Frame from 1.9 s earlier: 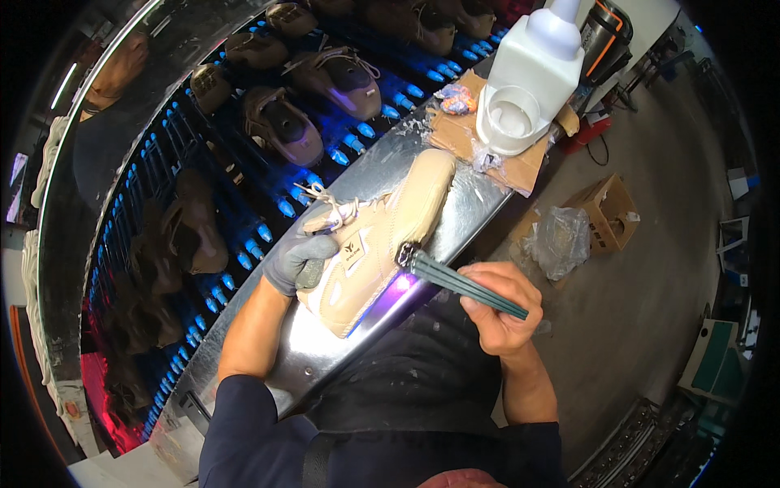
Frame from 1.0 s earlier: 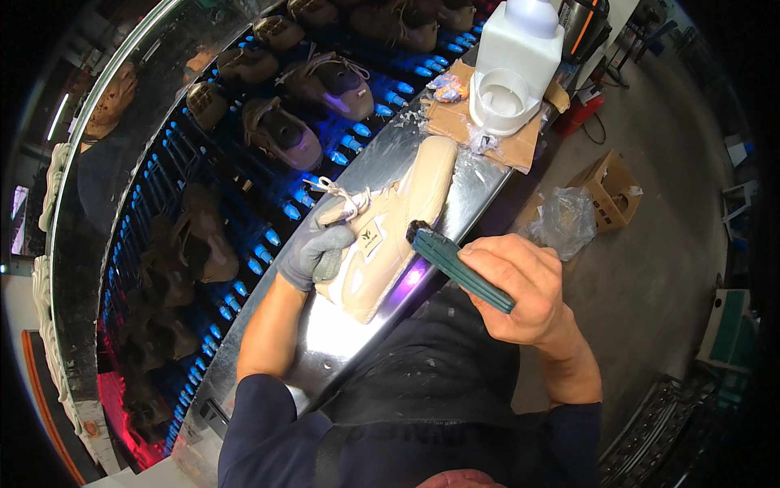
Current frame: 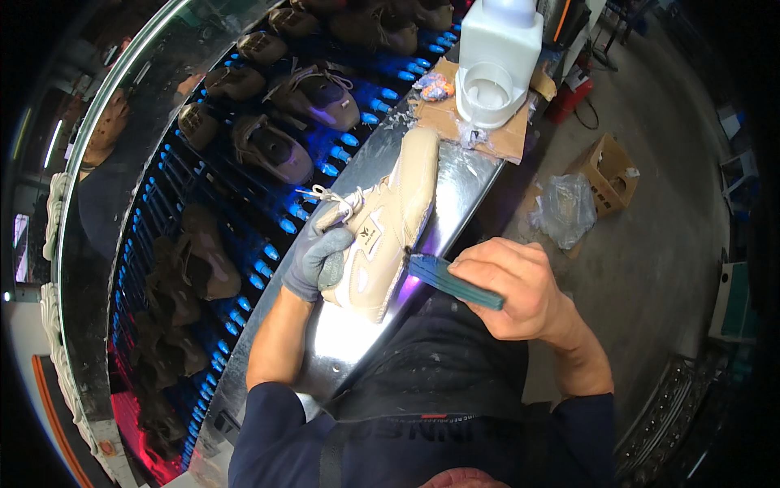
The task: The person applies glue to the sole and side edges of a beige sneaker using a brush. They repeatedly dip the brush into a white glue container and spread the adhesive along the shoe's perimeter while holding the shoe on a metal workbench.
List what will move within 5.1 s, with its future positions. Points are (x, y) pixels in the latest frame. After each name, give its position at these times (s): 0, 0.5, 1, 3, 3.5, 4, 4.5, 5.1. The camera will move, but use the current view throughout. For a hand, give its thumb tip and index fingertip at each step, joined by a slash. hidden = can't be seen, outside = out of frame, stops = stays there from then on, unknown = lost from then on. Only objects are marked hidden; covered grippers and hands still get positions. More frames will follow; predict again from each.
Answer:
beige sneaker: (383, 227) (377, 213) (391, 217) (390, 195) (393, 167) (395, 155) (402, 135) (399, 122)
dark green glue brush: (453, 282) (472, 249) (497, 211) (471, 283) (490, 218) (510, 221) (520, 211) (502, 206)
left hand: (347, 235)/(364, 195) (341, 209)/(371, 177) (352, 216)/(362, 171) (356, 182)/(362, 150) (358, 148)/(363, 122) (352, 124)/(373, 105) (396, 157)/(376, 101) (391, 149)/(367, 100)
right hand: (467, 283)/(457, 265) (480, 256)/(478, 238) (500, 222)/(501, 197) (480, 281)/(472, 264) (494, 230)/(491, 206) (515, 225)/(515, 198) (527, 208)/(531, 182) (526, 206)/(517, 193)

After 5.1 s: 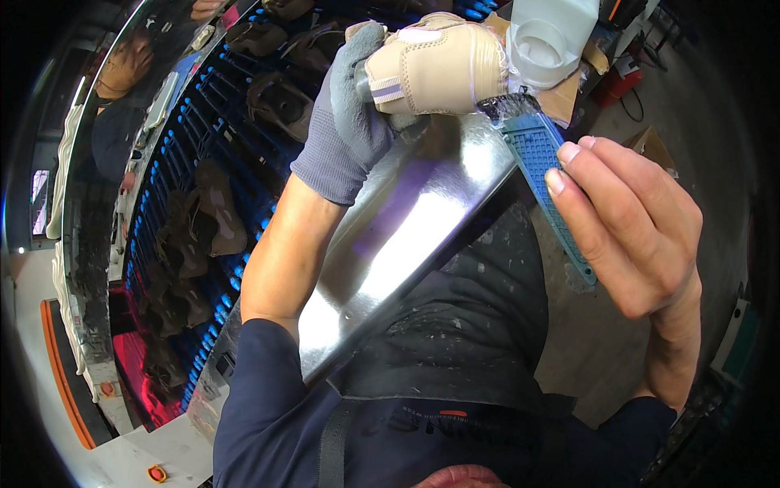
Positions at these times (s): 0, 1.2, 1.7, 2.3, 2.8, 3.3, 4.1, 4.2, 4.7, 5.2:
beige sneaker: (433, 67) (413, 158) (423, 138) (427, 143) (418, 143) (348, 199) (214, 250) (218, 249) hidden hidden
dark green glue brush: (545, 181) (470, 255) (532, 252) (523, 230) (486, 288) (534, 111) (488, 123) (489, 123) (480, 125) (470, 131)
beige sneaker: (329, 68) (329, 68) (329, 68) (329, 68) (329, 68) (329, 68) (329, 68) (329, 68) (329, 68) (306, 91)
left hand: (421, 97)/(395, 40) (383, 151)/(420, 138) (369, 99)/(393, 71) (376, 104)/(397, 75) (366, 104)/(394, 74) (279, 196)/(315, 161) (219, 171)/(208, 159) (221, 171)/(208, 158) (226, 153)/(208, 135) (317, 103)/(316, 94)
right hand: (572, 186)/(566, 169) (485, 255)/(489, 230) (534, 273)/(542, 241) (520, 248)/(529, 221) (502, 289)/(501, 271) (545, 118)/(531, 111) (500, 128)/(493, 126) (502, 129)/(494, 127) (490, 128)/(483, 132) (476, 138)/(471, 139)

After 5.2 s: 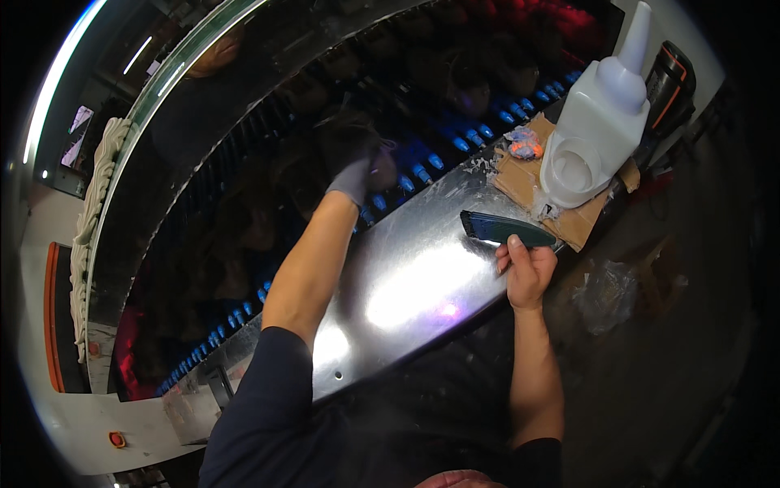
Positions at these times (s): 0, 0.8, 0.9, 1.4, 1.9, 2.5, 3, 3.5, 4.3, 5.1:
dark green glue brush: (506, 231) (557, 241) (560, 244) (587, 240) (609, 167) (601, 164) (620, 181) (524, 272) (514, 283) (509, 292)
beige sneaker: (362, 146) (364, 277) (364, 277) (407, 188) (394, 283) (412, 259) (408, 281) stops
left hand: (369, 161)/(370, 150) (415, 351)/(429, 278) (438, 312)/(442, 234) (426, 270)/(411, 145) (390, 325)/(380, 261) (405, 305)/(395, 246) (385, 312)/(376, 284) (364, 304)/(373, 263) (361, 313)/(370, 264) (365, 307)/(374, 261)
right hand: (510, 239)/(505, 238) (570, 252)/(561, 246) (573, 255)/(564, 248) (593, 246)/(587, 243) (606, 171)/(610, 171) (600, 164)/(605, 170) (628, 190)/(619, 192) (525, 283)/(521, 275) (513, 293)/(520, 274) (506, 299)/(513, 280)

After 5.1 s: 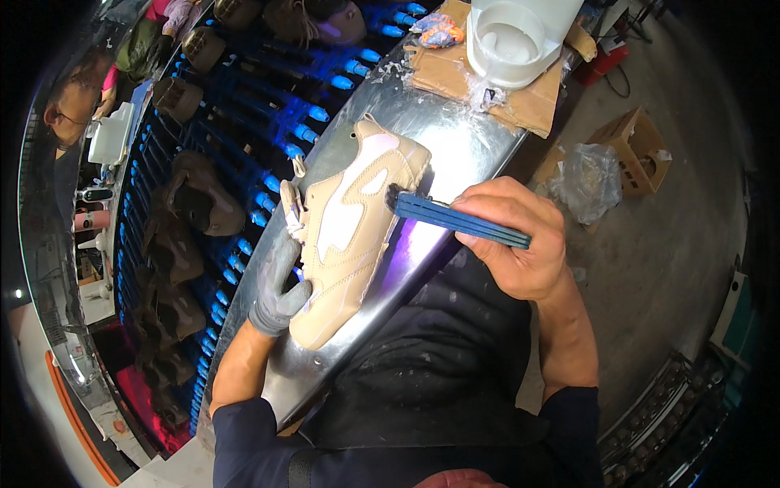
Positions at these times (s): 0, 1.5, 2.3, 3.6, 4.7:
dark green glue brush: (458, 220) (439, 277) (494, 236) (498, 328) (529, 386)
beige sneaker: (353, 229) (364, 220) (373, 232) (378, 230) (445, 204)
left hand: (311, 279)/(307, 223) (326, 262)/(321, 231) (377, 273)/(348, 243) (378, 283)/(385, 220) (439, 246)/(475, 164)
right hand: (458, 229)/(458, 204) (443, 292)/(440, 271) (507, 256)/(493, 239) (496, 340)/(501, 322) (540, 381)/(543, 394)

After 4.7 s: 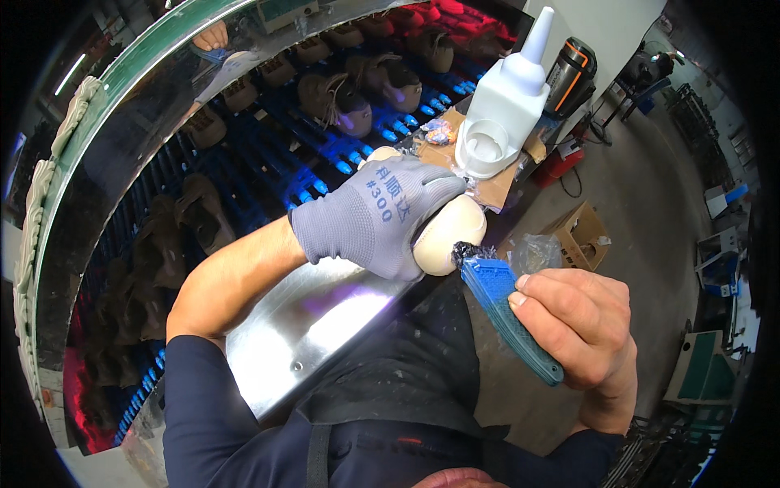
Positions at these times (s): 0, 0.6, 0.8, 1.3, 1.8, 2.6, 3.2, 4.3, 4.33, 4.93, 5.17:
dark green glue brush: (507, 311) (531, 246) (551, 201) (508, 142) (506, 146) (475, 205) (481, 211) (472, 233) (470, 235) (461, 246) (463, 239)
beige sneaker: (441, 226) (434, 173) (378, 144) (360, 175) (357, 238) (363, 258) (364, 262) (373, 250) (373, 250) stops
left hand: (433, 255)/(462, 202) (408, 215)/(441, 145) (382, 202)/(372, 137) (294, 202)/(331, 151) (329, 237)/(348, 211) (325, 265)/(355, 233) (325, 270)/(356, 235) (343, 250)/(366, 218) (343, 251)/(366, 218) (347, 247)/(367, 215) (348, 245)/(370, 214)
right hand: (512, 319)/(518, 299) (542, 254)/(544, 230) (553, 207)/(550, 202) (507, 149)/(513, 146) (509, 146)/(510, 151) (488, 214)/(477, 207) (486, 221)/(482, 210) (473, 251)/(475, 233) (474, 248)/(476, 231) (463, 253)/(466, 235) (464, 249)/(467, 232)

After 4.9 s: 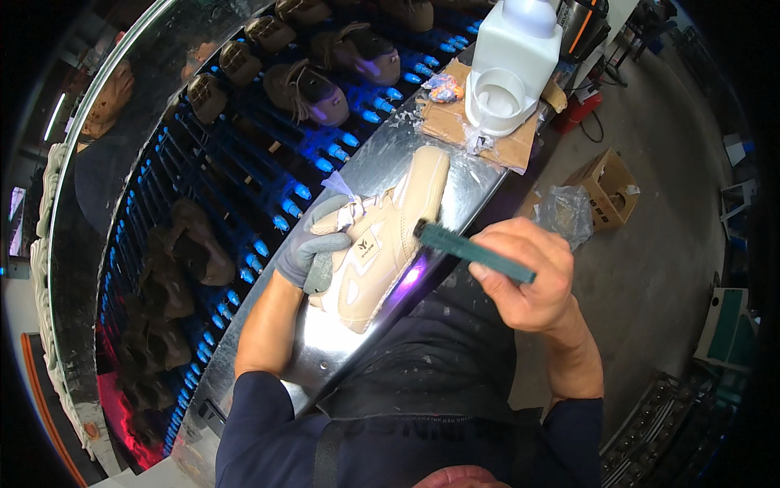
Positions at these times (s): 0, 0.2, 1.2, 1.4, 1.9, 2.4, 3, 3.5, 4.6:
dark green glue brush: (475, 251) (478, 240) (456, 263) (449, 268) (449, 271) (462, 233) (481, 223) (471, 243) (457, 285)
beige sneaker: (380, 242) (383, 239) (389, 231) (384, 230) (386, 227) (379, 205) (386, 203) (381, 197) (376, 189)
left hand: (349, 246)/(369, 202) (350, 245)/(371, 202) (356, 232)/(376, 198) (354, 231)/(370, 198) (357, 225)/(372, 189) (344, 185)/(369, 164) (346, 192)/(359, 162) (342, 192)/(355, 155) (343, 167)/(357, 143)
right hand: (479, 257)/(481, 239) (480, 251)/(483, 233) (481, 270)/(461, 247) (471, 274)/(456, 251) (473, 276)/(457, 255) (467, 246)/(463, 227) (482, 233)/(485, 213) (471, 252)/(474, 230) (469, 281)/(459, 265)

